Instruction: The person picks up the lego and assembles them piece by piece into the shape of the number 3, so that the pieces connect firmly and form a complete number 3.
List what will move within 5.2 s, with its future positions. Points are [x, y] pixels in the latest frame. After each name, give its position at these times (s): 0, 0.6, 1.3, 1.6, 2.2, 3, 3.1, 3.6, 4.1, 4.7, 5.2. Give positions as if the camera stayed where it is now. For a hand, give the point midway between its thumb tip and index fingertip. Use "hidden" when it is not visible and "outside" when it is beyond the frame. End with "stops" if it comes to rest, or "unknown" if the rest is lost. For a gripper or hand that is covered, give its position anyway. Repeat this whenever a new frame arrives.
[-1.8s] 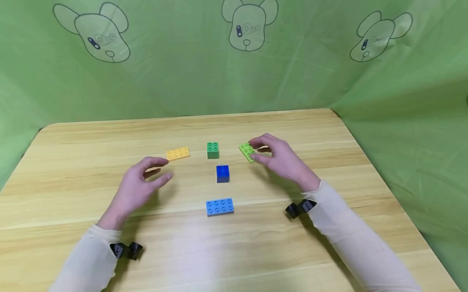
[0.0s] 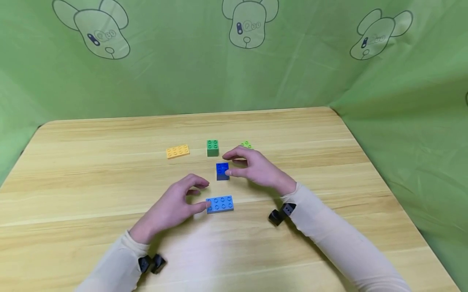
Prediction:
dark blue square lego brick: [222, 171] [222, 171] [223, 171] [222, 171] [225, 170] [227, 179] [226, 182] [228, 192] [228, 197] stops
left hand: [222, 193] [227, 199] [227, 203] [226, 204] unknown
right hand: [236, 165] [235, 167] [234, 168] [234, 168] [236, 167] [238, 176] [237, 179] [237, 190] [238, 196] [239, 199] [240, 200]

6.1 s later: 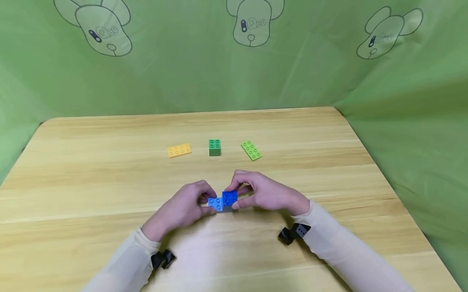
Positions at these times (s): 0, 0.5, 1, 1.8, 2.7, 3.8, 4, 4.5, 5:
left hand: [228, 204] [228, 204] [211, 173] [186, 146] [188, 150] [188, 154] stops

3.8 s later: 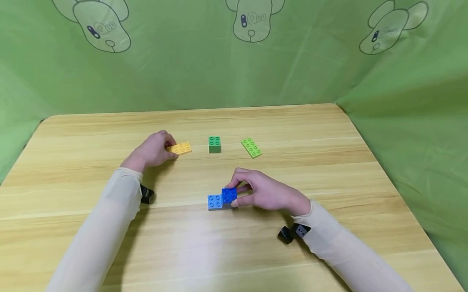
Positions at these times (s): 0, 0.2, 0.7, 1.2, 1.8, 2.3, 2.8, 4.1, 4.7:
yellow flat lego plate: [180, 148] [179, 149] [180, 150] [180, 150] [180, 154] [186, 157] [191, 164] [204, 177] [210, 182]
left hand: [188, 152] [188, 152] [188, 153] [188, 153] [188, 156] [193, 160] [199, 168] [212, 180] [217, 186]

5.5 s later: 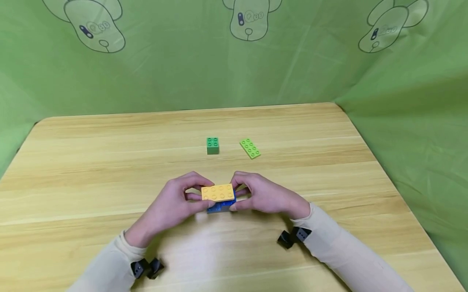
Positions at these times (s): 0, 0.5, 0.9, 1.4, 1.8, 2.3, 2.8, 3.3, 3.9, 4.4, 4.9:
left hand: [226, 195] [227, 196] [229, 198] [229, 198] [229, 198] [229, 198] [228, 198] [229, 198] [218, 178] [201, 145] [204, 137]

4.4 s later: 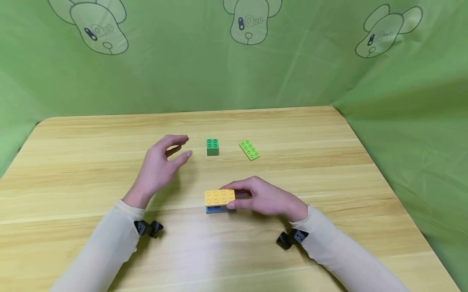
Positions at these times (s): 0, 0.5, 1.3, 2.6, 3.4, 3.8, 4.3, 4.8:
left hand: [202, 146] [205, 138] [220, 140] [224, 147] [224, 150] [223, 151] [225, 153] [226, 154]

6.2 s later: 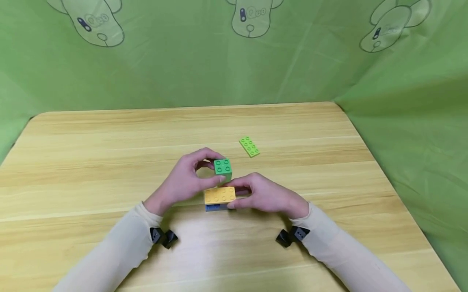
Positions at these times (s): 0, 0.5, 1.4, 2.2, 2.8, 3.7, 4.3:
green square lego brick: [223, 169] [223, 170] [227, 187] [230, 190] stops
left hand: [237, 171] [237, 172] [240, 190] [243, 193] stops

